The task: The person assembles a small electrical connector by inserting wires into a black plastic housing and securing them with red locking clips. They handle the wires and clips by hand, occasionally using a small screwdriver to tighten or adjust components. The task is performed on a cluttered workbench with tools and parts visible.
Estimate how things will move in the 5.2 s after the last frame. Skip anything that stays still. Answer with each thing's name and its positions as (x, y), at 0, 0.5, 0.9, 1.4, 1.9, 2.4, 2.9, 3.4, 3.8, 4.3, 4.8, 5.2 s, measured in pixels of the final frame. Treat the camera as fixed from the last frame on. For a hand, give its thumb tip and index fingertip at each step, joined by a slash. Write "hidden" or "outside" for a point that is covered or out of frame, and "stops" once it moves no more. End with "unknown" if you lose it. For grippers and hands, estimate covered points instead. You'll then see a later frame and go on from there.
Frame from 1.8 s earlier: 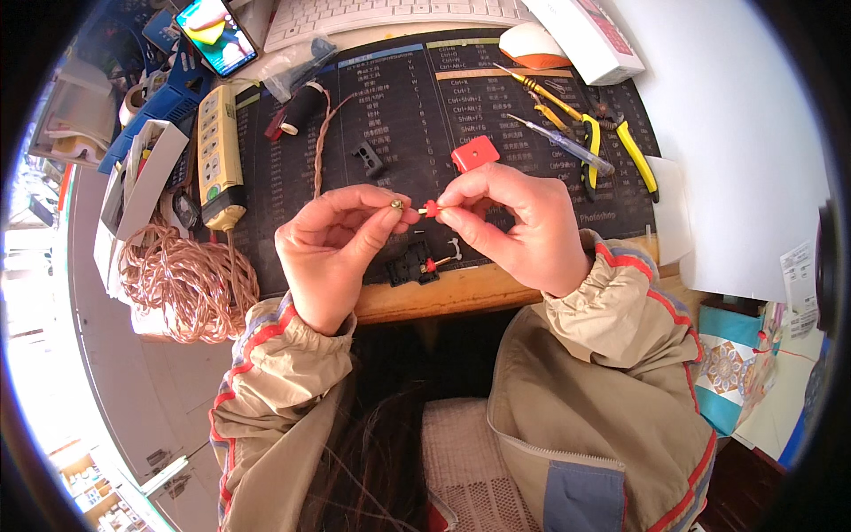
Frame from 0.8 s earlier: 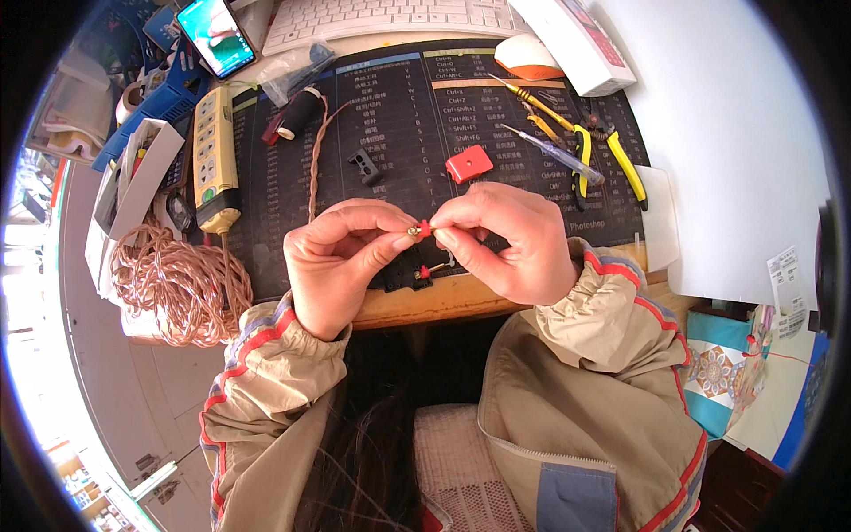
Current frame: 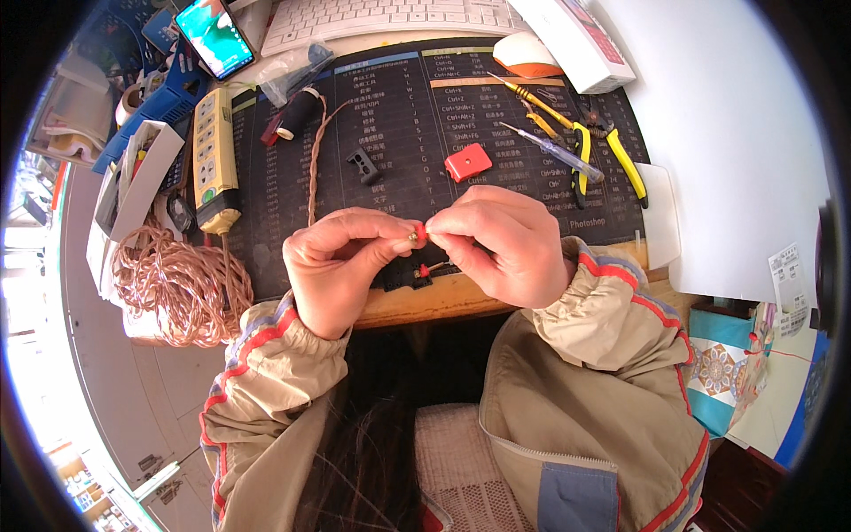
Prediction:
metal plug prong with red holder: (420, 234) (411, 231) (413, 231) (415, 237) (413, 238) (413, 243) (416, 236) (421, 257) (422, 259) stops
small brass screw terminal: (412, 237) (403, 233) (404, 233) (408, 241) (405, 242) (405, 245) hidden hidden hidden hidden (419, 265) (419, 265)
left hand: (405, 241)/(405, 231) (395, 238)/(394, 221) (399, 237)/(394, 221) (397, 252)/(397, 236) (401, 252)/(402, 233) (398, 254)/(397, 236) (395, 247)/(405, 236) (398, 258)/(410, 249) (400, 263)/(412, 254) (380, 278)/(418, 256) (390, 268)/(415, 243) (401, 302)/(389, 236)
right hand: (441, 234)/(438, 227) (433, 230)/(427, 217) (431, 230)/(426, 222) (429, 237)/(425, 225) (426, 237)/(422, 228) (428, 244)/(424, 229) (435, 238)/(432, 228) (439, 253)/(431, 245) (440, 256)/(434, 250) (449, 256)/(437, 250) (456, 257)/(450, 243) (449, 275)/(438, 250)

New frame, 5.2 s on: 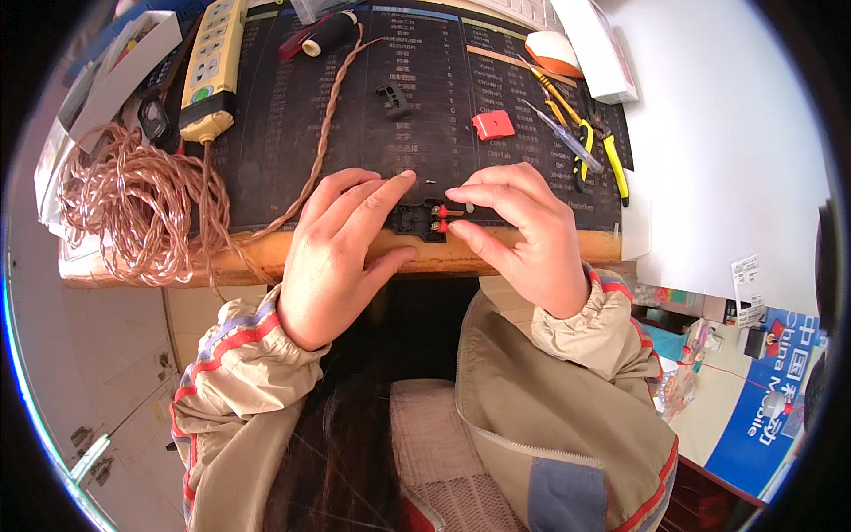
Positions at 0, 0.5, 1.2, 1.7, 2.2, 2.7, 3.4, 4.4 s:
metal plug prong with red holder: (441, 211) (428, 184) (425, 182) stops
small brass screw terminal: (435, 211) (423, 188) stops
black plastic plug housing: (419, 221) (417, 204) (427, 205) (415, 199) (411, 202) (412, 194) (411, 190) (418, 189)
metal plug prong with red holder: (441, 226) (437, 196) (437, 194) (438, 192) (434, 200) stops
left hand: (398, 251)/(411, 174) (406, 234)/(406, 180) (407, 224)/(418, 178) (405, 223)/(405, 175) (398, 226)/(398, 193) (413, 210)/(404, 198) (399, 210)/(397, 200) (392, 217)/(396, 200)
right hand: (459, 228)/(459, 198) (473, 210)/(454, 178) (470, 217)/(443, 188) (461, 194)/(456, 179) (449, 206)/(446, 192) (443, 211)/(444, 195) (442, 207)/(450, 188) (449, 222)/(439, 200)

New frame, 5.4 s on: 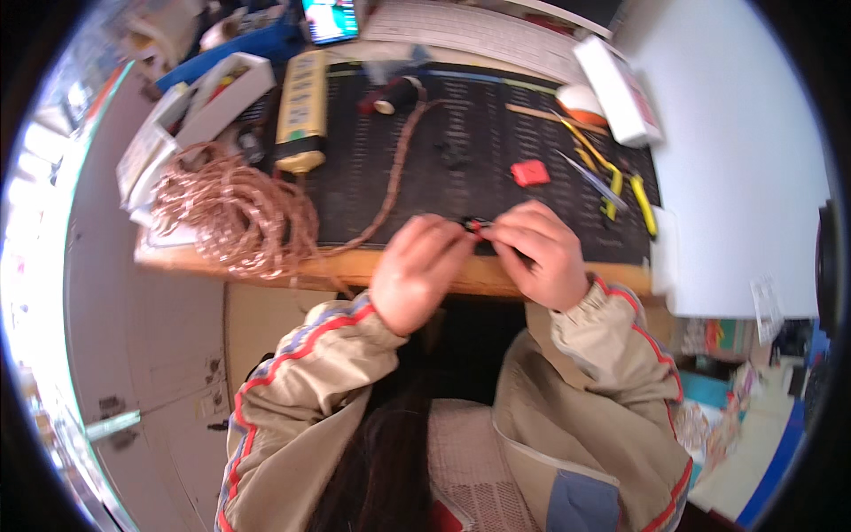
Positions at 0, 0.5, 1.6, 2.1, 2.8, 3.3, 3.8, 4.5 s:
twisted copper-colored cable: (407, 130) (407, 130) (407, 130) (396, 180) (321, 390) (345, 358) (375, 364) (378, 341)
left hand: (453, 266)/(465, 240) (443, 252)/(446, 194) (357, 279)/(356, 253) (366, 231)/(369, 190) (331, 399)/(330, 378) (336, 356)/(350, 355) (365, 359)/(375, 356) (379, 353)/(383, 344)
right hand: (503, 243)/(492, 232) (535, 241)/(527, 226) (455, 108)/(448, 95) (448, 162)/(426, 134) (384, 398)/(382, 409) (397, 377)/(377, 373) (405, 372)/(410, 369) (416, 335)/(420, 329)

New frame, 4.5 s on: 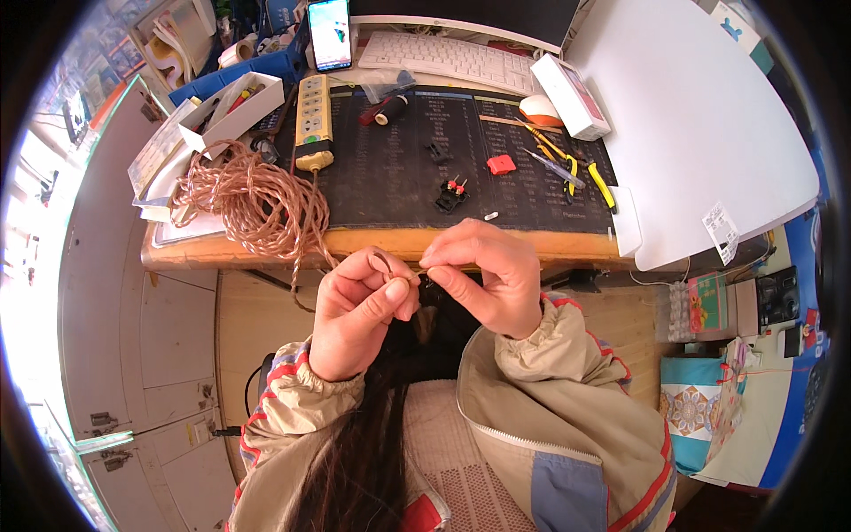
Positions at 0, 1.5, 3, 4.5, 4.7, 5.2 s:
twisted copper-colored cable: (399, 275) (448, 309) (445, 293) (441, 335) (447, 304) (440, 296)
left hand: (400, 286)/(403, 280) (437, 315)/(440, 306) (431, 302)/(434, 291) (425, 326)/(440, 321) (429, 317)/(430, 300) (414, 290)/(429, 293)
right hand: (429, 272)/(432, 264) (465, 312)/(466, 327) (452, 287)/(457, 281) (464, 319)/(450, 318) (444, 297)/(454, 304) (444, 298)/(435, 280)

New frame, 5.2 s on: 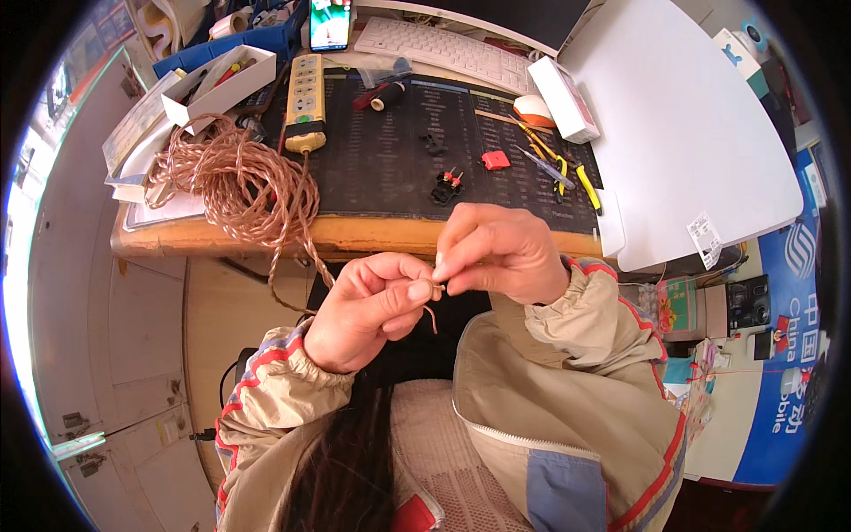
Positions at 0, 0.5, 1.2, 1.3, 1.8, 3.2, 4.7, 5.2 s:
twisted copper-colored cable: (433, 290) (426, 299) (429, 296) (432, 299) (431, 295) (428, 284) (413, 272) (420, 274)
left hand: (420, 284)/(434, 286) (420, 291)/(437, 290) (426, 284)/(437, 298) (429, 288)/(438, 303) (425, 288)/(434, 303) (422, 295)/(426, 278) (397, 275)/(411, 272) (408, 274)/(420, 269)
right hand: (449, 292)/(442, 273) (444, 297)/(452, 279) (450, 291)/(456, 279) (454, 293)/(465, 283) (455, 294)/(449, 278) (448, 283)/(449, 270) (454, 281)/(440, 267) (455, 293)/(441, 277)

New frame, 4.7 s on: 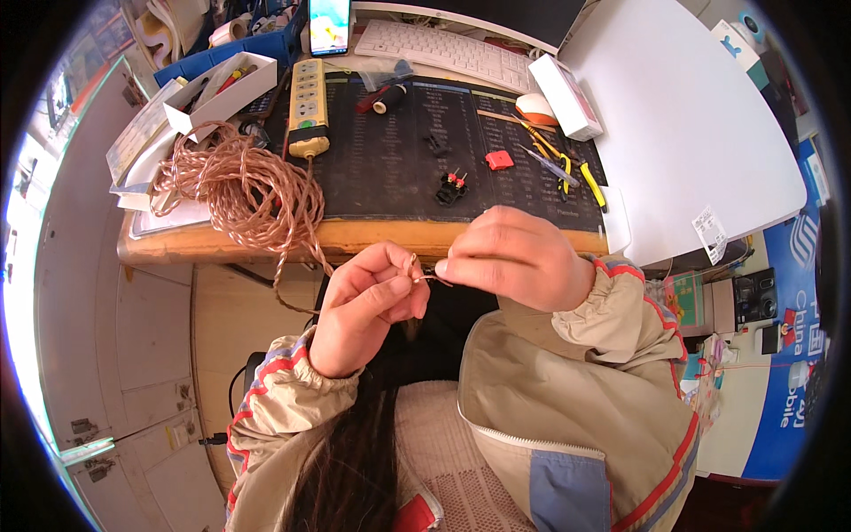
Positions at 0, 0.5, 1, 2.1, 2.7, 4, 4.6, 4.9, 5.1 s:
twisted copper-colored cable: (419, 274) (426, 275) (425, 271) (424, 281) (426, 287) (442, 263) (434, 261) (423, 221) (433, 201)
left hand: (403, 278)/(417, 274) (414, 276)/(426, 271) (429, 283)/(425, 272) (423, 291)/(427, 287) (420, 292)/(421, 297) (441, 276)/(439, 264) (424, 255)/(432, 258) (420, 231)/(413, 225) (422, 208)/(421, 203)
right hand: (460, 282)/(445, 269) (461, 294)/(447, 279) (458, 284)/(457, 270) (440, 289)/(444, 277) (460, 300)/(448, 289) (460, 265)/(459, 268) (490, 237)/(488, 227) (505, 203)/(503, 193) (490, 191)/(484, 174)

